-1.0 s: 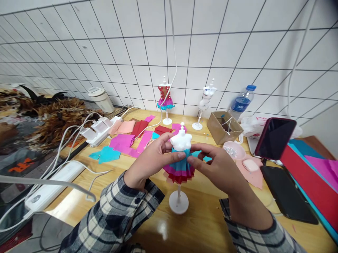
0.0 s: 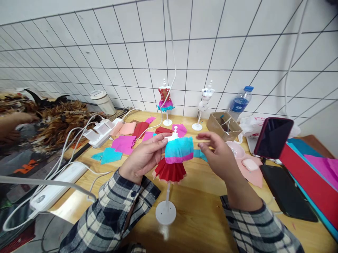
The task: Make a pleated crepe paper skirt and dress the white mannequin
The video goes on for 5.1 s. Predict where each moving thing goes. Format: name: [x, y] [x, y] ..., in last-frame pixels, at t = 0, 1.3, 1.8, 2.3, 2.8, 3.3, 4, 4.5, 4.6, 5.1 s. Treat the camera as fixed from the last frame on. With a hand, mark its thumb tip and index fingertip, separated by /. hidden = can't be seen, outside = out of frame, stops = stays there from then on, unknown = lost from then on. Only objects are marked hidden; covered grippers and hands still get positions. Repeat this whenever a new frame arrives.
white mannequin with red skirt: [171, 172] [171, 154] [171, 148] stops
pleated teal and magenta crepe paper: [180, 150] [209, 160] [187, 171] [190, 177] [180, 176] [178, 177] [179, 178] [176, 183] [176, 183] [189, 176]
left hand: [171, 140]/[175, 136] [170, 133]/[169, 129] [187, 162]/[185, 164] [183, 176]/[181, 178] [177, 173]/[176, 172] [177, 177]/[179, 168] [178, 180]/[175, 159] [178, 177]/[178, 162] [179, 177]/[178, 162] [183, 170]/[182, 156]
right hand: [200, 143]/[200, 139] [220, 148]/[219, 149] [192, 157]/[195, 153] [195, 168]/[197, 151] [188, 165]/[189, 153] [186, 165]/[187, 158] [182, 171]/[183, 160] [179, 176]/[178, 163] [179, 176]/[177, 163] [199, 169]/[195, 159]

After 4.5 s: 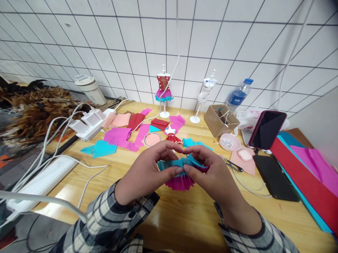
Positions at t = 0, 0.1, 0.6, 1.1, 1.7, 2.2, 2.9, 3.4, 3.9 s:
pleated teal and magenta crepe paper: [181, 174] [181, 174] [193, 166] [221, 171] [188, 171] [174, 181] [144, 174] [191, 174] [175, 177]
left hand: [184, 168]/[182, 153] [185, 168]/[183, 153] [186, 161]/[185, 147] [182, 172]/[183, 161] [194, 177]/[189, 170] [173, 177]/[169, 160] [134, 154]/[136, 149] [158, 164]/[163, 175] [165, 172]/[164, 175]
right hand: [184, 167]/[182, 154] [183, 167]/[181, 154] [204, 159]/[197, 149] [231, 164]/[220, 152] [195, 174]/[194, 152] [174, 193]/[180, 160] [172, 183]/[162, 170] [182, 191]/[179, 180] [165, 192]/[169, 191]

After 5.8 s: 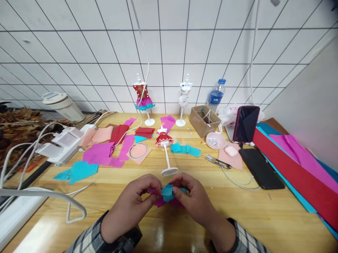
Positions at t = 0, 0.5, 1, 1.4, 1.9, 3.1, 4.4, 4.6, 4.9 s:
pleated teal and magenta crepe paper: [168, 195] [168, 196] [171, 198] [171, 201] [170, 214] [162, 202] stops
thin white tape roll: [139, 150] [139, 150] [139, 150] [139, 150] [140, 151] [137, 152] [151, 166] stops
left hand: [160, 192]/[160, 197] [160, 189]/[165, 189] [167, 191]/[167, 188] [165, 195]/[165, 188] [136, 161]/[137, 158] [139, 163]/[139, 162] [153, 186]/[161, 177] stops
right hand: [171, 189]/[169, 184] [169, 189]/[168, 188] [172, 188]/[172, 191] [173, 190]/[173, 191] [169, 203]/[170, 203] [162, 191]/[154, 177] [159, 173]/[156, 162] [155, 182]/[153, 171] [156, 178]/[152, 172]

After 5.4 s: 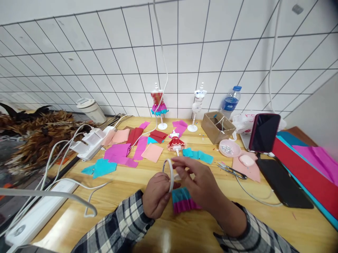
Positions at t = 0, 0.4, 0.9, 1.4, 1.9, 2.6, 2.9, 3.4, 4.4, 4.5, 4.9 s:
thin white tape roll: [168, 175] [169, 176] [165, 172] [172, 170] [174, 172] [175, 171] [173, 171] [171, 170] [175, 171] [172, 170] [174, 172]
left hand: [171, 199]/[181, 189] [170, 203]/[179, 190] [170, 196]/[178, 180] [171, 198]/[178, 179] [169, 194]/[180, 187] [173, 192]/[181, 180] [173, 187]/[181, 184] [170, 190]/[180, 183] [172, 195]/[179, 188] [172, 195]/[179, 182] [170, 192]/[180, 182]
right hand: [178, 169]/[170, 162] [172, 182]/[170, 158] [171, 185]/[167, 164] [170, 183]/[170, 154] [175, 181]/[174, 152] [173, 185]/[172, 154] [177, 184]/[176, 151] [175, 186]/[173, 152] [175, 177]/[175, 152] [172, 184]/[171, 154] [173, 184]/[177, 151]

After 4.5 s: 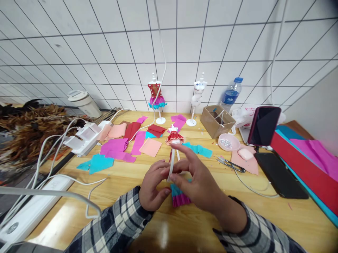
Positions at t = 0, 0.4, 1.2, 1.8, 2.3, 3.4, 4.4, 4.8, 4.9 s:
thin white tape roll: [172, 164] [174, 166] [172, 172] [167, 170] [159, 163] [160, 172] [147, 160] stops
left hand: [171, 189]/[178, 176] [170, 186]/[180, 176] [165, 186]/[172, 179] [167, 184]/[173, 179] [164, 177]/[171, 177] [165, 169]/[166, 172] [169, 167]/[169, 174] [164, 165]/[168, 170] [165, 165]/[169, 167]
right hand: [172, 178]/[170, 147] [173, 178]/[177, 144] [171, 185]/[180, 142] [170, 180]/[170, 146] [169, 173]/[170, 172] [168, 179]/[163, 179] [170, 167]/[170, 168] [172, 166]/[171, 157] [171, 169]/[168, 166]

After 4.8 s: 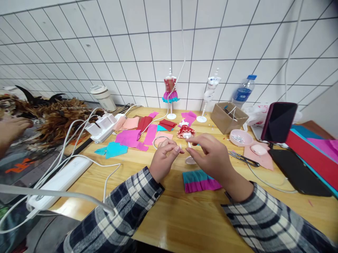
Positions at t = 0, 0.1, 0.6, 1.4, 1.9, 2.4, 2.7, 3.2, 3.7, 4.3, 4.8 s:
left hand: [179, 147]/[182, 154] [179, 148]/[182, 152] [181, 155]/[182, 156] [181, 155]/[183, 157] [182, 155]/[182, 158] [181, 154]/[183, 162] [182, 153]/[184, 164] [183, 153]/[184, 163] [183, 154]/[188, 162] [183, 155]/[184, 163] [181, 156]/[184, 162]
right hand: [187, 148]/[185, 141] [187, 150]/[183, 148] [185, 153]/[183, 155] [184, 152]/[185, 154] [182, 153]/[184, 156] [183, 154]/[180, 155] [184, 154]/[182, 153] [186, 153]/[184, 152] [185, 152]/[182, 152] [186, 152]/[183, 154] [185, 155]/[181, 155]

